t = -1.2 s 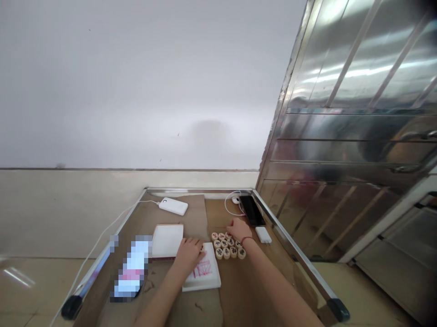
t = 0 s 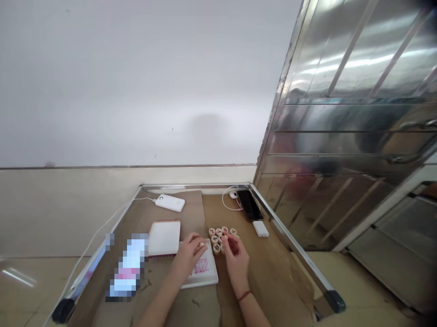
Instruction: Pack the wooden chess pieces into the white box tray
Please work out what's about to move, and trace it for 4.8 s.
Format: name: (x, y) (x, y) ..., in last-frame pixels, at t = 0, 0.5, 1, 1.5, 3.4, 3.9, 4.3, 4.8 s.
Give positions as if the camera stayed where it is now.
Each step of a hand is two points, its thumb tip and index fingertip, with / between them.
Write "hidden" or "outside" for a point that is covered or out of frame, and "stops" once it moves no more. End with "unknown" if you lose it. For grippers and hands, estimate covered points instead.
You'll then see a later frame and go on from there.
round wooden chess piece with red character: (225, 237) (222, 239) (219, 241) (204, 243) hidden (205, 241) stops
round wooden chess piece with red character: hidden hidden hidden hidden (192, 239) (222, 245) stops
left hand: (205, 245)/(208, 243) (207, 246)/(208, 243) (205, 247)/(204, 239) (184, 252)/(186, 246) (182, 257)/(183, 246) (184, 257)/(183, 252) (184, 257)/(187, 253) (186, 260)/(186, 261)
right hand: (223, 239)/(223, 235) (222, 241)/(221, 237) (219, 243)/(217, 240) (206, 247)/(201, 243) (193, 242)/(194, 237) (224, 247)/(224, 244) stops

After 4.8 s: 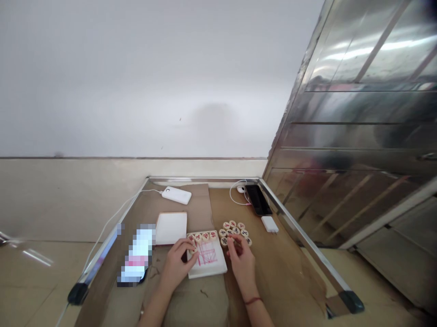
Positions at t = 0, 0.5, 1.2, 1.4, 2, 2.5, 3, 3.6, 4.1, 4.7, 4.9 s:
round wooden chess piece with red character: (231, 240) (229, 238) (228, 241) (218, 246) (192, 248) (190, 249) (190, 249) (190, 249) hidden hidden hidden
round wooden chess piece with red character: hidden hidden hidden hidden hidden hidden hidden (208, 247) (208, 256) (207, 261) (202, 258)
left hand: (195, 251)/(195, 252) (193, 251)/(197, 252) (188, 250)/(195, 251) (189, 251)/(195, 249) (184, 246)/(191, 245) (188, 248)/(193, 241) (190, 254)/(196, 246) (188, 261)/(197, 246) (197, 264)/(203, 254) (198, 263)/(203, 254) (196, 264)/(204, 243)
right hand: (230, 239)/(230, 237) (229, 239)/(229, 238) (230, 242)/(230, 237) (222, 246)/(217, 240) (199, 252)/(195, 249) (219, 231)/(215, 228) (226, 229)/(222, 222) (208, 256)/(203, 250) (214, 261)/(209, 255) (213, 268)/(204, 262) (209, 265)/(200, 260)

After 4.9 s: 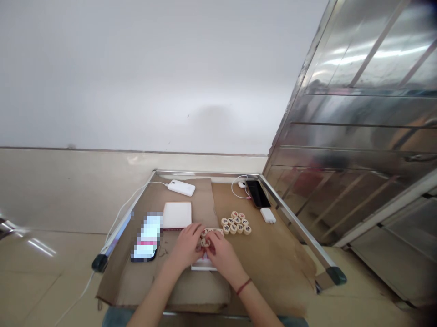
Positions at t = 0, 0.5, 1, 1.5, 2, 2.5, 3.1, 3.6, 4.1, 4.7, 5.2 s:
round wooden chess piece: hidden hidden hidden (217, 220) (205, 233) hidden hidden hidden hidden hidden hidden
round wooden chess piece with red character: hidden hidden hidden (217, 216) (216, 227) (229, 231) (214, 242) (211, 240) hidden hidden hidden
left hand: (199, 248)/(207, 229) (207, 245)/(208, 227) (204, 242)/(206, 228) (212, 232)/(207, 215) (208, 234)/(210, 230) (214, 246)/(214, 245) (210, 249)/(215, 231) (209, 246)/(214, 231) (210, 244)/(214, 239) (213, 243)/(214, 230) (213, 244)/(214, 230)
right hand: (211, 248)/(204, 243) (231, 216)/(230, 213) (226, 210)/(229, 206) (216, 219)/(217, 215) (212, 228)/(215, 226) (228, 231)/(230, 230) (217, 244)/(211, 241) (217, 246)/(213, 245) (236, 221)/(234, 220) (236, 214)/(239, 210) (234, 211)/(233, 209)

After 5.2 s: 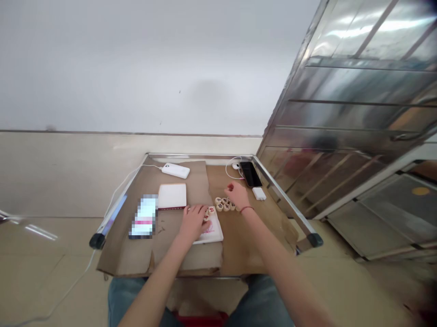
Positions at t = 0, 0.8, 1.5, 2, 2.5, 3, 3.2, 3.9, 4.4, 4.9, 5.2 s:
round wooden chess piece with red character: (227, 191) (209, 204) (211, 213) (229, 204) (223, 210) (217, 214) (213, 217) stops
left hand: (208, 221)/(209, 208) (209, 219)/(209, 203) (206, 219)/(213, 208) (209, 214)/(208, 212) (212, 222)/(215, 218) (209, 221)/(213, 215) (207, 220)/(210, 214) (205, 221)/(210, 209) (197, 224)/(201, 211) (195, 219)/(197, 211) (196, 219)/(198, 211)
right hand: (228, 191)/(226, 189) (209, 206)/(210, 204) (210, 215)/(210, 212) (228, 203)/(229, 202) (222, 209)/(224, 209) (218, 216)/(217, 213) (216, 220)/(213, 218) (215, 221)/(211, 219) (213, 220)/(209, 217) (203, 219)/(200, 215) (208, 219)/(204, 215)

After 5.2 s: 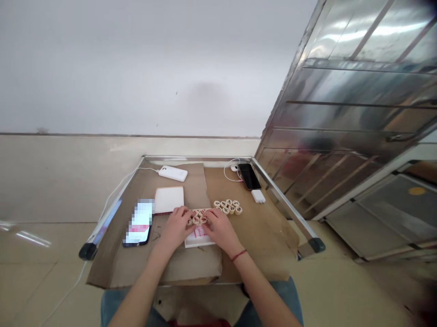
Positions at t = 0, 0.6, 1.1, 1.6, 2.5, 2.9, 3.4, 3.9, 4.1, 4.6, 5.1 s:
round wooden chess piece: hidden hidden (195, 213) (189, 234) hidden hidden hidden hidden hidden hidden hidden
round wooden chess piece with black character: hidden (216, 200) (196, 210) (207, 219) (191, 230) stops
round wooden chess piece: hidden hidden hidden hidden hidden hidden hidden hidden (206, 204) (208, 235) (202, 248)
round wooden chess piece with black character: hidden hidden hidden hidden (222, 203) (222, 203) (220, 201) (216, 198) (205, 201) (207, 231) (204, 244)
left hand: (194, 224)/(196, 216) (213, 223)/(211, 210) (193, 222)/(194, 208) (190, 235)/(190, 235) (182, 235)/(187, 232) (182, 235)/(187, 235) (191, 243)/(195, 239) (191, 244)/(193, 238) (189, 243)/(191, 239) (189, 239)/(193, 229) (202, 253)/(207, 238)
right hand: (207, 224)/(203, 219) (216, 204)/(214, 201) (200, 212)/(197, 207) (206, 220)/(207, 218) (195, 235)/(188, 231) (201, 228)/(197, 228) (222, 205)/(220, 202) (218, 201)/(217, 198) (204, 204)/(205, 202) (205, 236)/(207, 232) (202, 246)/(202, 243)

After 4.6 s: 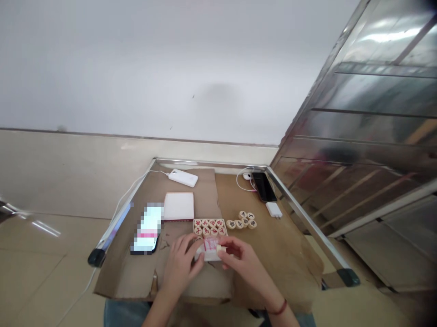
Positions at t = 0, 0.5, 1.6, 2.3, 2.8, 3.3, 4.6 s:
round wooden chess piece: (221, 252) (214, 266) (208, 241) hidden hidden hidden hidden
round wooden chess piece with black character: (221, 248) (217, 263) (240, 237) (209, 241) stops
left hand: (199, 252)/(203, 241) (214, 271)/(220, 255) (208, 245)/(210, 245) (197, 245)/(200, 239) (197, 245)/(200, 238) (198, 247)/(200, 241) (203, 251)/(206, 236)
right hand: (218, 253)/(219, 248) (214, 265)/(213, 259) (238, 235)/(238, 234) (212, 246)/(211, 246) (212, 246)/(213, 243) (217, 236)/(220, 241) (214, 236)/(213, 233)

